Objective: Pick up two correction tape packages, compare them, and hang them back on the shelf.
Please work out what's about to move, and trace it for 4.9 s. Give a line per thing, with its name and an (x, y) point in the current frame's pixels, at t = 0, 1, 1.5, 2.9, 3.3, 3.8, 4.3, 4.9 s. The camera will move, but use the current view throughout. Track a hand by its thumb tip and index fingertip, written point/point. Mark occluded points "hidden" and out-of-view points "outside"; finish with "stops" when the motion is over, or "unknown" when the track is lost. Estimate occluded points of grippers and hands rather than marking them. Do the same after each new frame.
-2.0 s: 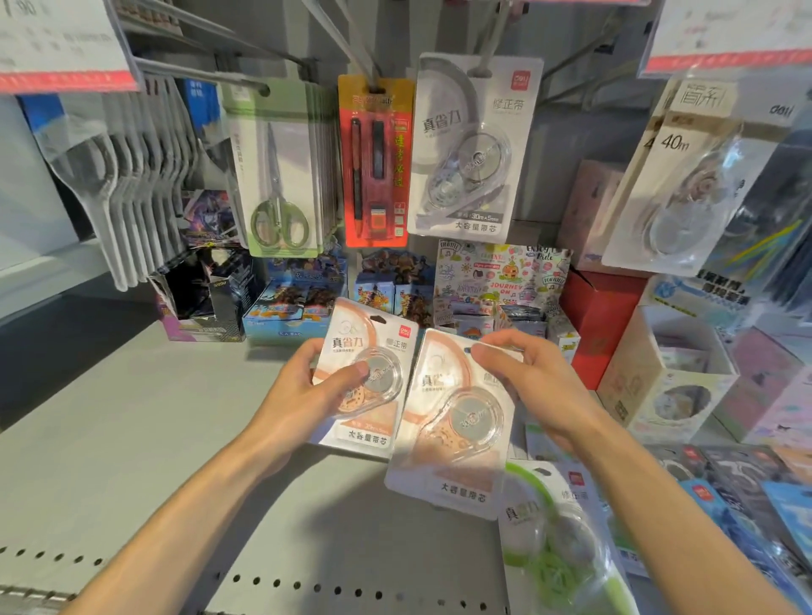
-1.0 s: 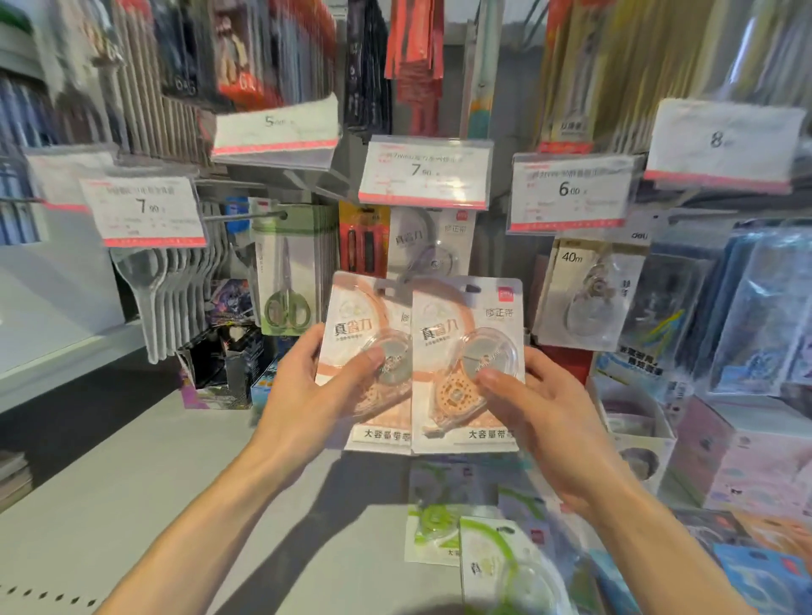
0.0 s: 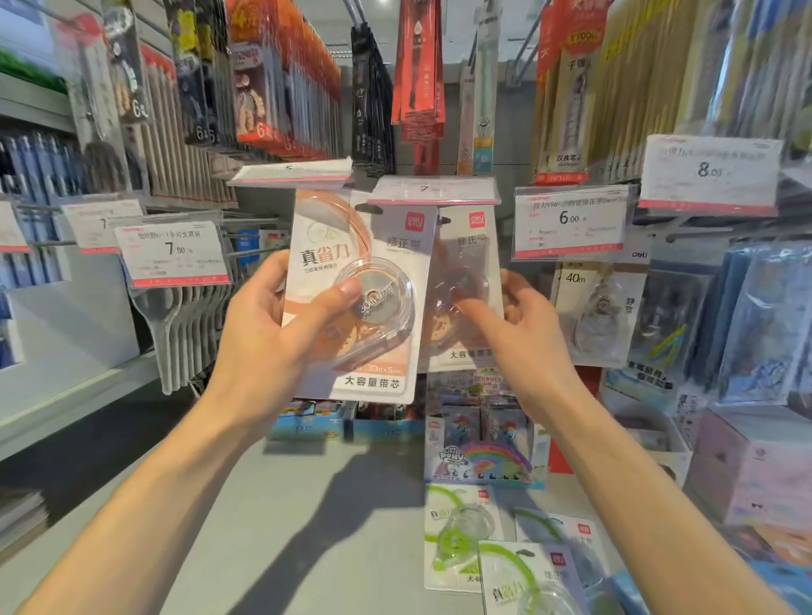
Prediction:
orange correction tape package: (359, 298) (400, 323) (470, 324) (436, 299) (434, 294) (441, 291) (437, 284) (437, 284)
left hand: (348, 287)/(339, 256) (393, 307)/(381, 300) (406, 277)/(400, 263) (396, 281)/(387, 272) (416, 273)/(401, 252) (401, 293)/(394, 279) (454, 472)/(452, 469) (515, 531)/(508, 534)
right hand: (455, 295)/(469, 278) (507, 323)/(508, 314) (492, 331)/(499, 317) (460, 294)/(485, 276) (451, 297)/(469, 276) (470, 303)/(475, 293) (536, 458)/(530, 460) (558, 524)/(554, 520)

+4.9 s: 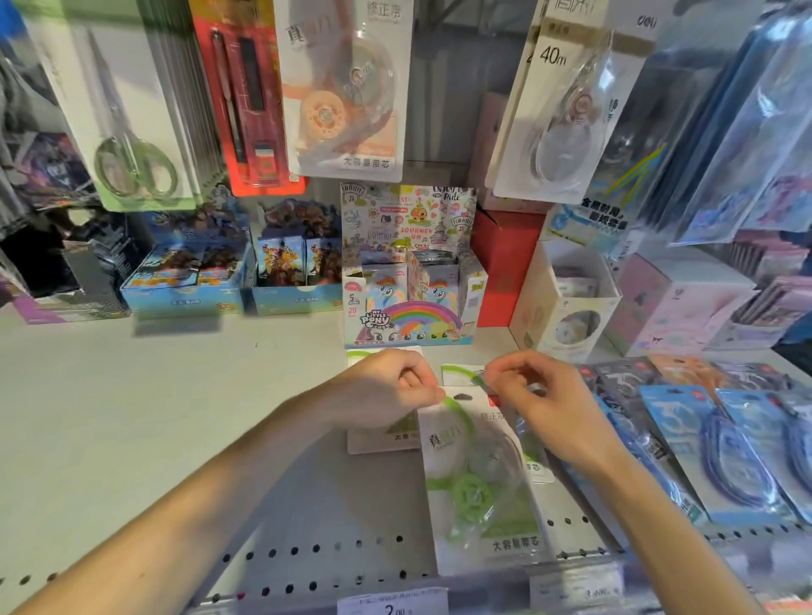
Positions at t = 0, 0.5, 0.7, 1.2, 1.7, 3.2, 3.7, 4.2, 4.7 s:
green correction tape package: (480, 479) (448, 388) (479, 377) (502, 386) (454, 395) (427, 68) outside (364, 36) (368, 77)
green correction tape package: (381, 429) (381, 429) (390, 399) (386, 393) (405, 360) hidden hidden outside outside
left hand: (445, 389)/(438, 392) (399, 332)/(399, 329) (410, 382)/(382, 354) (410, 396)/(383, 359) (428, 377)/(398, 313) (153, 13)/outside outside (150, 19)/outside (212, 87)/outside
right hand: (491, 377)/(487, 375) (461, 360)/(457, 347) (485, 349)/(485, 344) (498, 350)/(506, 345) (423, 340)/(426, 323) (451, 84)/(468, 50) (381, 11)/outside (369, 8)/(392, 25) (371, 76)/(395, 102)

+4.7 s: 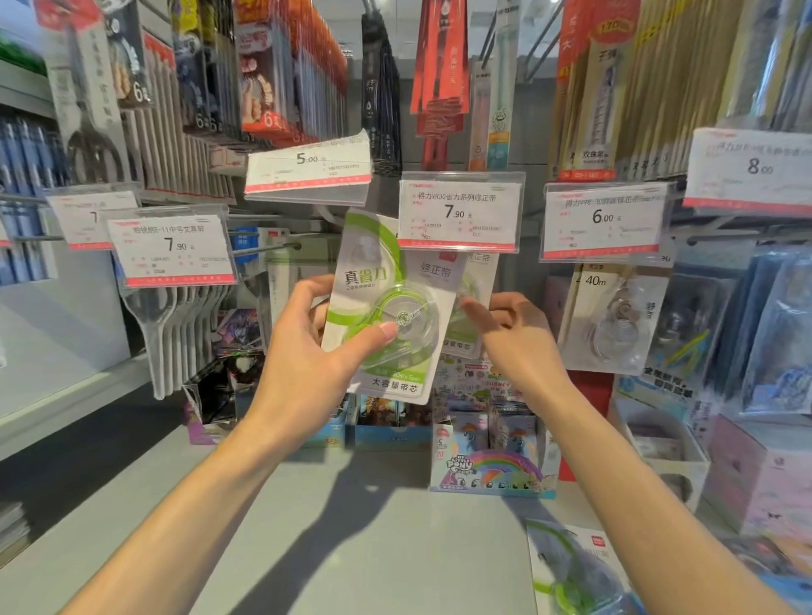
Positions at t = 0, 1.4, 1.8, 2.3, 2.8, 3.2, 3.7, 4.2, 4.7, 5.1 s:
green correction tape package: (469, 307) (418, 306) hidden hidden hidden hidden hidden hidden hidden hidden
green correction tape package: (391, 308) (483, 307) (462, 297) (462, 302) (451, 298) (455, 301) (444, 295) stops
green correction tape package: (577, 573) (577, 573) (577, 573) (577, 573) (577, 573) (577, 573) (577, 573) (600, 594) (568, 563) (583, 519)
white and red 7.90 price tag: (459, 213) (461, 185) (461, 191) (461, 198) (459, 207) (454, 216) stops
left hand: (390, 328)/(353, 284) (423, 189)/(434, 214) (423, 206)/(430, 227) (421, 205)/(426, 231) (425, 228)/(427, 244) (419, 256)/(422, 264) (487, 406)/(492, 404) (619, 597)/(578, 537) (585, 575)/(543, 521) (597, 547)/(558, 476)
right hand: (467, 294)/(481, 303) (500, 307)/(515, 292) (479, 286)/(495, 274) (481, 282)/(493, 281) (465, 284)/(477, 288) (478, 292)/(483, 305) (603, 419)/(595, 426) (697, 550)/(692, 556) (689, 551)/(680, 552) (583, 513)/(584, 503)

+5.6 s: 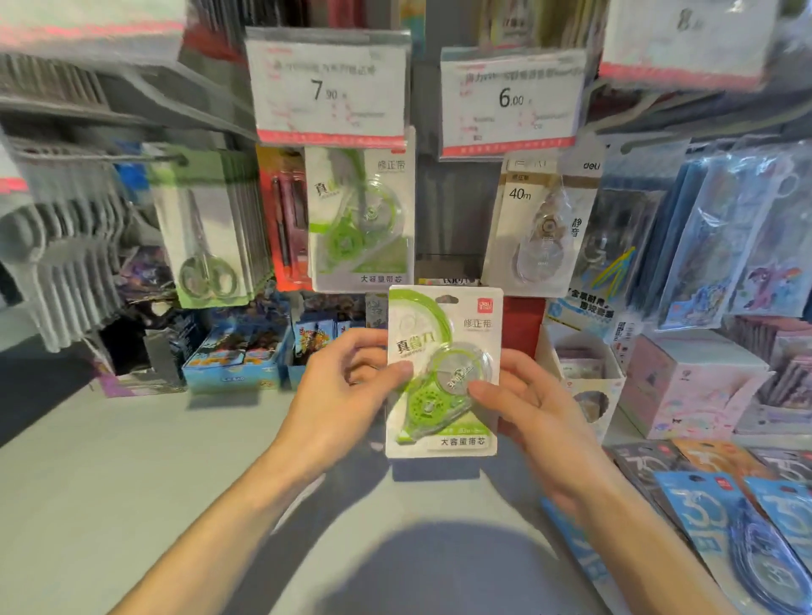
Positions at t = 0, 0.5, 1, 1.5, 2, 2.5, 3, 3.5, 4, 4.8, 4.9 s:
green correction tape package: (443, 372) (430, 287) (406, 251) (357, 202) (362, 217) (356, 219) (355, 220) (359, 219) (353, 210) stops
blue correction tape package: (590, 552) (590, 552) (590, 552) (590, 552) (590, 552) (590, 552) (590, 552) (590, 552) (590, 552) (590, 552) (646, 561)
white and red 7.90 price tag: (330, 89) (330, 89) (328, 69) (329, 54) (331, 80) stops
left hand: (406, 369)/(403, 346) (309, 230)/(313, 226) (261, 74)/(277, 114) (253, 52)/(278, 93) (276, 111)/(286, 140) (279, 175)/(283, 175) (336, 193)/(320, 175) (329, 203)/(319, 176) (289, 264)/(292, 251) (557, 490)/(548, 485) (570, 496)/(550, 487)
right hand: (473, 385)/(468, 358) (470, 303)/(463, 275) (444, 273)/(442, 243) (398, 215)/(407, 183) (378, 216)/(401, 210) (378, 212)/(414, 208) (371, 208)/(408, 178) (373, 207)/(391, 183) (439, 280)/(442, 270) (658, 479)/(652, 481) (658, 490)/(653, 487)

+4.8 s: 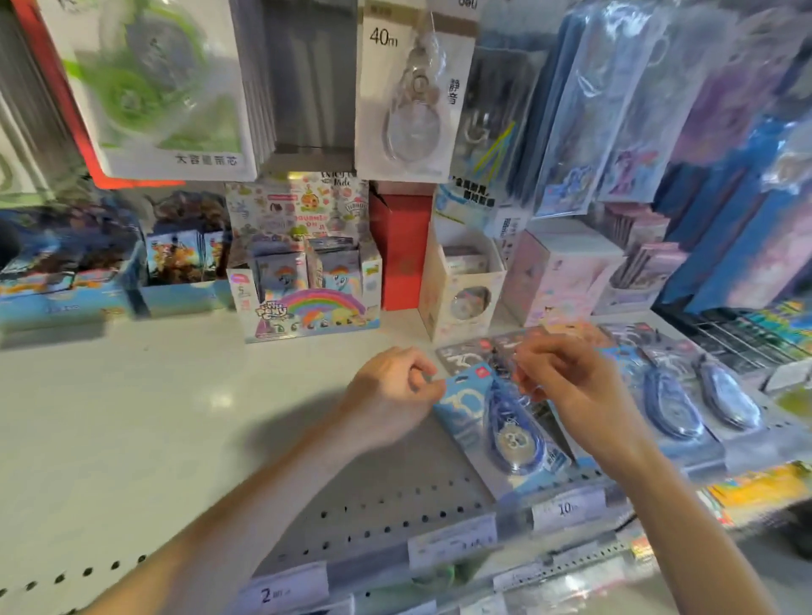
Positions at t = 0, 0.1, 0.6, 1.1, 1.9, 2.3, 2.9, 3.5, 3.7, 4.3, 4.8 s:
blue correction tape package: (499, 431) (502, 429) (468, 390) (405, 341) (346, 331) (327, 334) (318, 307) (224, 194) (174, 106) outside outside
gray correction tape package: (467, 359) (467, 359) (471, 370) (476, 382) (433, 385) (425, 363) (380, 320) (385, 205) (387, 132) (438, 23) outside
left hand: (439, 380)/(432, 377) (452, 384)/(435, 379) (439, 334)/(434, 332) (414, 333)/(410, 310) (351, 329)/(351, 307) (332, 322)/(325, 308) (349, 320)/(329, 285) (255, 228)/(207, 171) (216, 154)/(164, 74) (181, 11)/outside outside
right hand: (523, 357)/(518, 359) (524, 367)/(519, 365) (489, 360)/(487, 342) (455, 323)/(447, 331) (418, 394)/(447, 340) (420, 372)/(436, 314) (387, 325)/(412, 277) (402, 235)/(405, 214) (406, 168)/(408, 146) (465, 88)/(456, 64) (361, 33)/outside

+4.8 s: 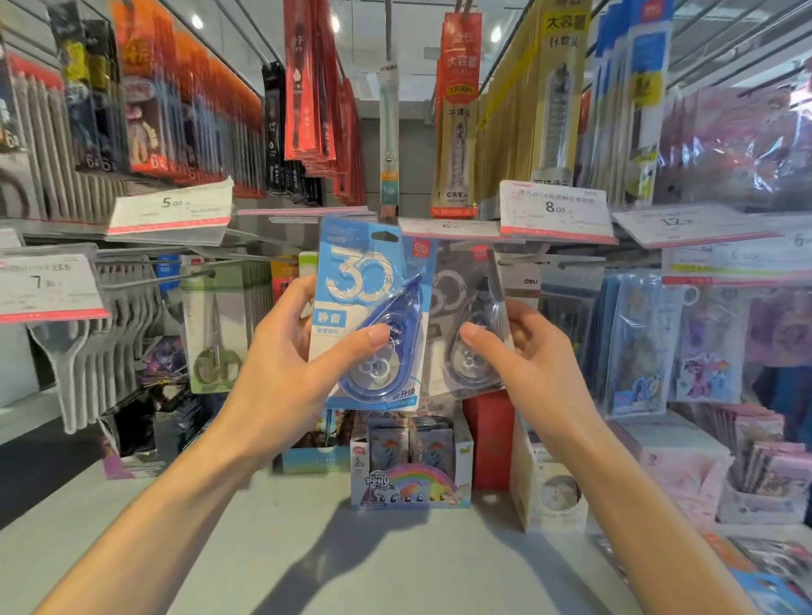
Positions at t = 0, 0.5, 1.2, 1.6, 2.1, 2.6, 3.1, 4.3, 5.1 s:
blue correction tape package: (370, 313) (364, 319) (410, 358) (473, 352) (474, 332) (449, 322) (440, 327) (425, 320) (425, 320)
gray correction tape package: (467, 323) (445, 323) (425, 310) (413, 303) (413, 303) hidden hidden hidden hidden
left hand: (376, 335)/(358, 282) (376, 336)/(352, 287) (414, 364)/(397, 330) (435, 330)/(427, 316) (410, 263)/(421, 250) (393, 265)/(406, 258) (374, 313)/(382, 305) (304, 380)/(287, 359) outside
right hand: (464, 326)/(473, 309) (439, 317)/(455, 310) (463, 383)/(458, 370) (487, 379)/(494, 367) (498, 359)/(504, 341) (468, 330)/(479, 311) (455, 334)/(471, 319) (468, 380)/(468, 375) outside

